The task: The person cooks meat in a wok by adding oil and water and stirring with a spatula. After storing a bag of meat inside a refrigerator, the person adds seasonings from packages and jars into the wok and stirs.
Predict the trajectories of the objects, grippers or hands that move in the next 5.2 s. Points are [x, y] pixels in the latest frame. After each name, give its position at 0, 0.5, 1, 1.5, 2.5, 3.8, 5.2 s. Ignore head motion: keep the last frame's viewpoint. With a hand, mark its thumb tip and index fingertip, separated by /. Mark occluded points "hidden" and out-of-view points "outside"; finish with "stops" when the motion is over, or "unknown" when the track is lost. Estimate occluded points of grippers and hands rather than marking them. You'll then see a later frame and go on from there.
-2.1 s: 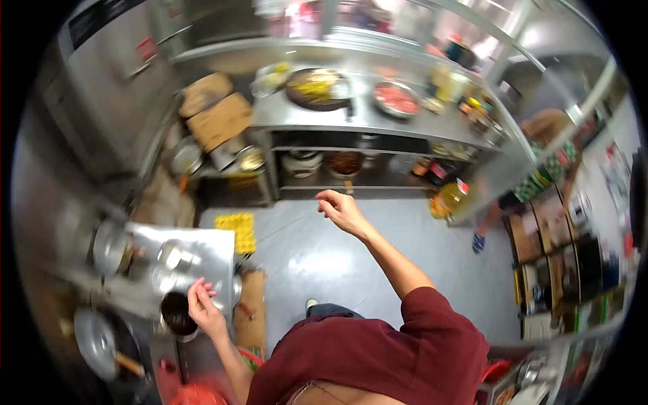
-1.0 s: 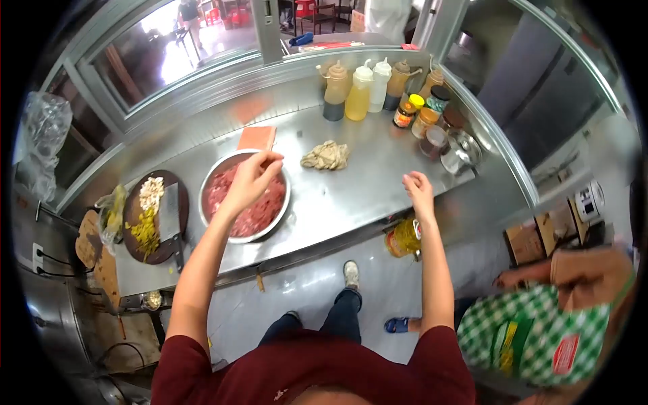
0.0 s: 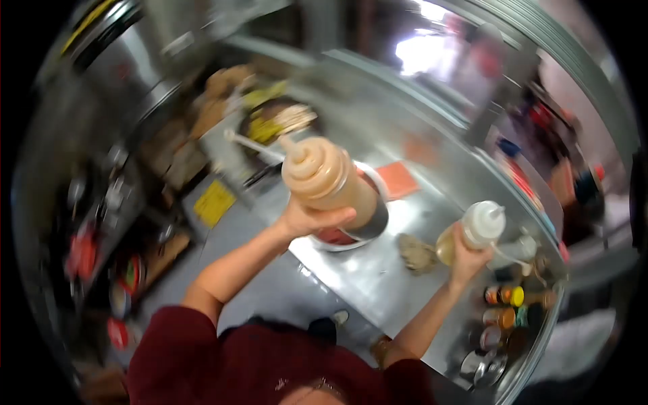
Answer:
brown squeeze bottle of dark sauce: [336, 189] [85, 272] [68, 308] [57, 326] [44, 260] [47, 249] [48, 304]
squeeze bottle of yellow oil: [469, 234] [131, 167] [61, 196] [52, 214] [54, 218] [51, 231] [46, 291]
left hand: [351, 215]/[348, 167] [88, 269]/[81, 258] [69, 304]/[66, 305] [58, 325]/[57, 324] [45, 259]/[42, 254] [49, 248]/[47, 243] [78, 340]/[81, 343]
right hand: [460, 227]/[483, 221] [112, 177]/[112, 158] [57, 205]/[55, 194] [51, 219]/[47, 213] [52, 223]/[51, 220] [47, 233]/[48, 227] [76, 226]/[73, 217]

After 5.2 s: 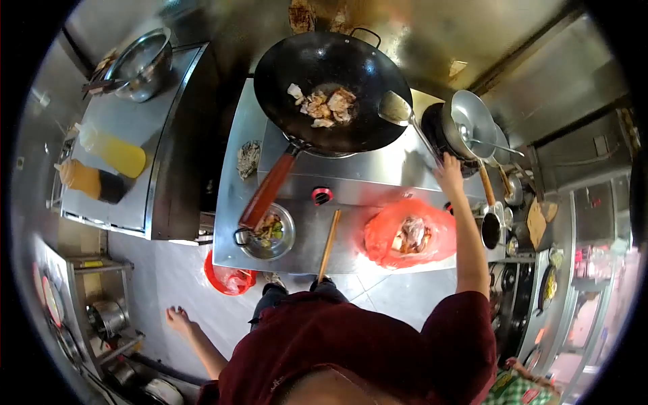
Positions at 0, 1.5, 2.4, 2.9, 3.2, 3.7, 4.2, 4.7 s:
metal spatula: [417, 128] [375, 122] [382, 116] [379, 132] [396, 154] [396, 154] [396, 154] hidden
steel saucepan with light wooden handle: [470, 125] [470, 125] [470, 125] [470, 125] [470, 125] [470, 125] [472, 129] [525, 137]
metal ladle: [488, 144] [488, 144] [488, 144] [488, 144] [488, 144] [488, 144] [532, 148] [507, 168]
browned meat pieces: [326, 105] [340, 117] [335, 114] [326, 104] [328, 98] stops
left hand: [168, 307]/[166, 306] [225, 295]/[228, 293] [241, 290]/[243, 289] [242, 281]/[244, 283] [242, 285]/[243, 287] [302, 304]/[300, 298] [493, 182]/[488, 186] [535, 211]/[531, 208]
right hand: [436, 168]/[446, 151] [405, 142]/[397, 129] [417, 139]/[407, 124] [409, 164]/[404, 146] [479, 201]/[484, 186] [526, 184]/[520, 182] [545, 159]/[539, 157] [516, 170]/[511, 169]

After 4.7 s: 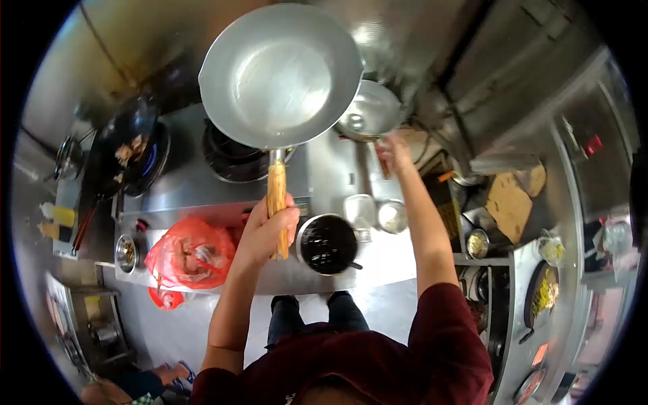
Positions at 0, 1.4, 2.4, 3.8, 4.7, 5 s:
steel saucepan with light wooden handle: [280, 77] [539, 200] [541, 204] [542, 204] [540, 199] [541, 198]
metal ladle: [373, 137] hidden [406, 139] stops
red tap handle: [592, 145] hidden hidden hidden [596, 170] [598, 176]
left hand: [296, 212]/[291, 207] [597, 182]/[595, 177] [588, 184]/[589, 176] [589, 177]/[588, 170] [596, 178]/[600, 175] [593, 178]/[598, 174]
right hand: [390, 134]/[390, 134] [542, 258]/[541, 256] stops

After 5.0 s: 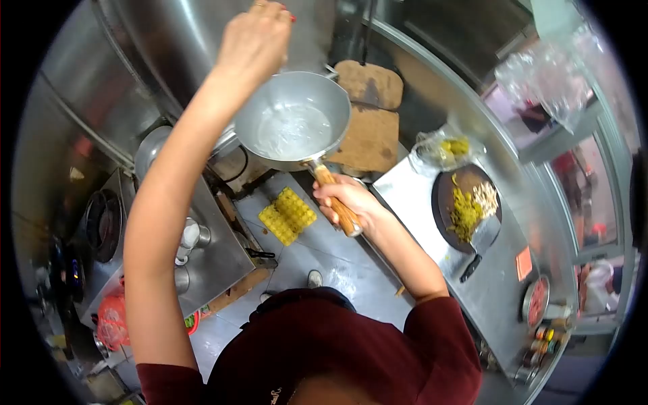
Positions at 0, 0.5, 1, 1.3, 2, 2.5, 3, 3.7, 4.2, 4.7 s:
steel saucepan with light wooden handle: [293, 118] [287, 122] [286, 125] [284, 127] stops
left hand: [273, 32]/[284, 16] [277, 34]/[275, 23] [278, 36]/[273, 31] stops

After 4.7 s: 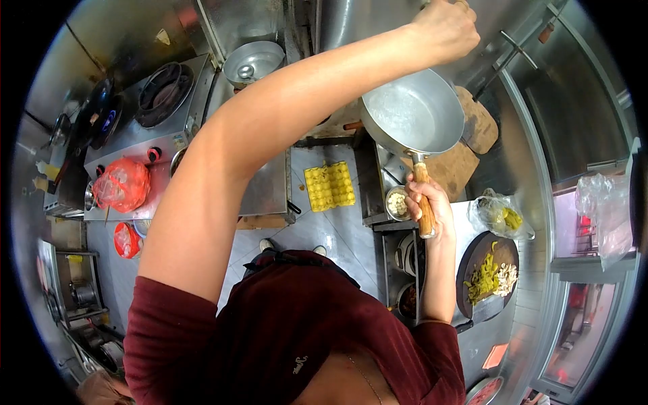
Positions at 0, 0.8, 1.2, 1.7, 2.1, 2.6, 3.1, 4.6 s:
steel saucepan with light wooden handle: [412, 112] [401, 120] [431, 133] [430, 128] [413, 120] [414, 118] [417, 117] [242, 94]
red tap handle: hidden hidden hidden hidden [475, 32] [470, 12] [471, 13] outside
left hand: [462, 39]/[457, 30] [461, 32]/[455, 27] [475, 39]/[485, 36] [472, 36]/[479, 32] [468, 31]/[468, 26] [468, 13]/[465, 7] [472, 11]/[469, 8] [133, 31]/[145, 26]
right hand: [414, 184]/[414, 178] [408, 197]/[406, 190] [412, 200]/[413, 196] [415, 201]/[414, 194] [414, 199]/[412, 192] [416, 200]/[416, 192] [421, 198]/[421, 190] [254, 211]/[256, 195]

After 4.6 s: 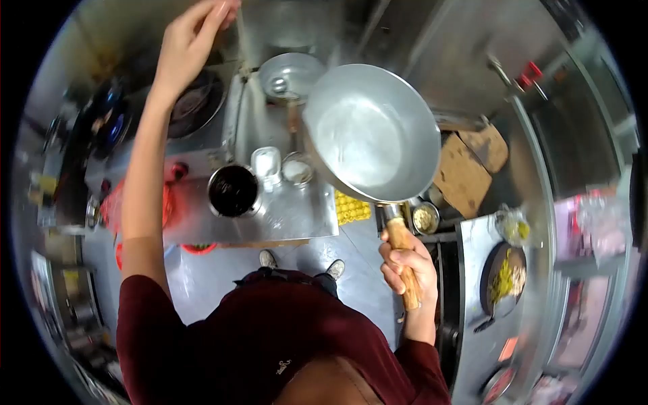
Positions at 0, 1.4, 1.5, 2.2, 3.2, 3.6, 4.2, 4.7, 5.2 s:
steel saucepan with light wooden handle: [371, 134] [488, 151] [485, 152] [481, 153] [477, 156] [452, 153] [210, 109] [150, 90] [154, 93]
red tap handle: [529, 75] [531, 99] [531, 100] hidden [537, 78] [526, 72] stops
left hand: [224, 13]/[236, 11] [531, 101]/[526, 93] [531, 102]/[526, 93] [532, 102]/[526, 93] [529, 82]/[525, 75] [275, 101]/[271, 96] [180, 171]/[178, 175] [177, 171]/[189, 175] [179, 170]/[181, 176]
right hand: [397, 254]/[390, 238] [488, 216]/[486, 211] [486, 219]/[484, 213] [484, 217]/[480, 211] [484, 219]/[479, 212] [474, 232]/[465, 221] [240, 190]/[239, 180] [173, 120]/[174, 120] [174, 103]/[179, 117]

